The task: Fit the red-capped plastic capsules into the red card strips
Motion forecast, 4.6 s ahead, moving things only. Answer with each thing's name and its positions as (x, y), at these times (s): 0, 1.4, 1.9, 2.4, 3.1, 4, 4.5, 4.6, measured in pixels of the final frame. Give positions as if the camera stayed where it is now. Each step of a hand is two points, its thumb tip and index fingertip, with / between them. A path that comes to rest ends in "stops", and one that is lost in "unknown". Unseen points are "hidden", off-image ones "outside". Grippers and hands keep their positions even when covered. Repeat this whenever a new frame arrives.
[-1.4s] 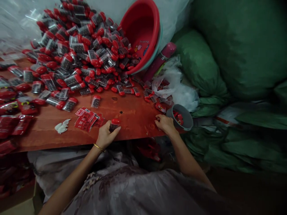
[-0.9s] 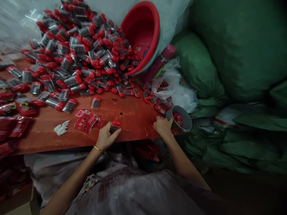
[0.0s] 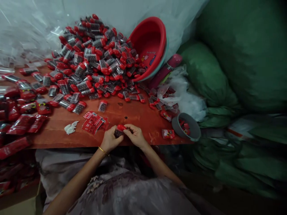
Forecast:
left hand: (122, 135)/(121, 133) (122, 138)/(120, 137) (123, 136)/(120, 136) (122, 134)/(120, 134) (123, 134)/(123, 130) (123, 136)/(125, 126) (126, 136)/(124, 126) (126, 137)/(124, 129)
right hand: (123, 130)/(122, 129) (125, 125)/(122, 118) (133, 124)/(122, 117) (119, 121)/(119, 124) (119, 117)/(113, 123) (114, 126)/(111, 125) (115, 125)/(109, 126) (121, 119)/(111, 123)

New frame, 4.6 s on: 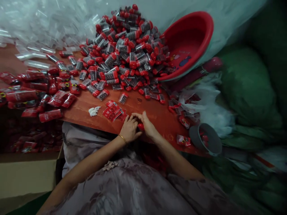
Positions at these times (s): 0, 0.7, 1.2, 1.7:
right hand: (143, 113)/(130, 115) (144, 115)/(140, 106) (151, 123)/(147, 117) (143, 137)/(143, 127)

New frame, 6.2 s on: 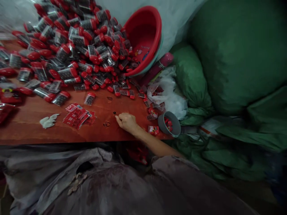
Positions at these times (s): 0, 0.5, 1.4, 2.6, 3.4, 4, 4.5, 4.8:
red-capped clear capsule: hidden (113, 117) (113, 117) (113, 117) (114, 116) (112, 121) (105, 125) (105, 123)
red printed card sleeve: hidden hidden hidden (79, 116) (83, 119) (91, 129) (99, 127) (103, 132)
right hand: (116, 117)/(119, 120) (115, 106)/(116, 110) (116, 107)/(115, 109) (86, 120)/(83, 125) (107, 117)/(118, 108) (105, 129)/(112, 111) (97, 132)/(103, 115) (104, 127)/(105, 115)

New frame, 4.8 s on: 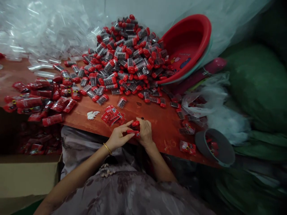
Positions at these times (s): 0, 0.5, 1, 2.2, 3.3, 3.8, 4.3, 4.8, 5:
red-capped clear capsule: (135, 125) (137, 132) hidden (136, 130) (148, 124) (145, 125) (140, 133) (133, 135) (133, 134)
red printed card sleeve: (133, 133) (134, 135) hidden hidden (126, 127) (120, 127) (120, 126) (122, 127) (123, 124)
left hand: (134, 135)/(136, 133) (135, 135)/(138, 134) (135, 136)/(137, 137) (135, 136)/(137, 137) (128, 129)/(128, 130) (120, 124)/(119, 126) (119, 123)/(120, 127) (123, 123)/(122, 125) (126, 126)/(124, 125)
right hand: (134, 128)/(136, 118) (138, 133)/(134, 126) (127, 118)/(123, 121) (140, 123)/(129, 124) (146, 124)/(146, 122) (144, 128)/(144, 119) (140, 137)/(140, 130) (134, 139)/(132, 131) (131, 136)/(131, 129)

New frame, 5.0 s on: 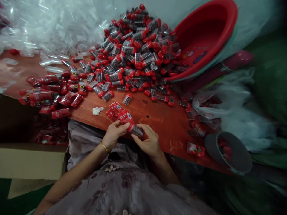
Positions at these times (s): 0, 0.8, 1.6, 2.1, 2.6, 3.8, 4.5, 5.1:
red-capped clear capsule: (137, 131) (131, 125) (126, 125) hidden hidden hidden hidden hidden
red printed card sleeve: (127, 121) (123, 115) (122, 116) hidden hidden hidden hidden hidden
red printed card sleeve: hidden hidden hidden hidden hidden (121, 108) (120, 112) (116, 113)
red-capped clear capsule: hidden hidden hidden hidden hidden (139, 111) (132, 111) (132, 114)
red-capped clear capsule: hidden hidden hidden hidden (173, 104) (157, 108) stops
red-capped clear capsule: hidden hidden hidden (172, 99) (157, 102) (138, 97) stops
left hand: (131, 123)/(128, 121) (130, 118)/(129, 119) (126, 118)/(129, 118) unknown
right hand: (135, 133)/(135, 126) (129, 126)/(129, 119) (124, 124)/(126, 127) (167, 99)/(170, 98) (155, 99)/(160, 97) (126, 109)/(123, 114) (133, 113)/(131, 110) (133, 114)/(132, 110)

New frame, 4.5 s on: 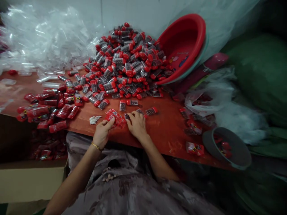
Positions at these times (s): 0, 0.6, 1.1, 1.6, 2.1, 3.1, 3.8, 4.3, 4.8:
red printed card sleeve: (116, 119) (112, 121) (114, 124) (115, 124) (115, 123) (118, 126) (119, 123) (117, 121) (116, 124)
red-capped clear capsule: (128, 117) (129, 120) (136, 128) (140, 125) (145, 125) (133, 137) (128, 133) (125, 131) (124, 134)
left hand: (116, 118)/(114, 120) (112, 119)/(113, 123) (116, 122)/(116, 126) (116, 123)/(115, 126) (114, 122)/(116, 127) (120, 128)/(121, 130) (123, 127)/(122, 126) (119, 125)/(122, 127) (124, 128)/(126, 127)
right hand: (129, 120)/(127, 116) (130, 120)/(129, 116) (136, 130)/(138, 122) (137, 124)/(144, 120) (144, 128)/(145, 122) (129, 140)/(126, 139) (125, 133)/(124, 134) (125, 135)/(125, 133) (122, 138)/(120, 138)

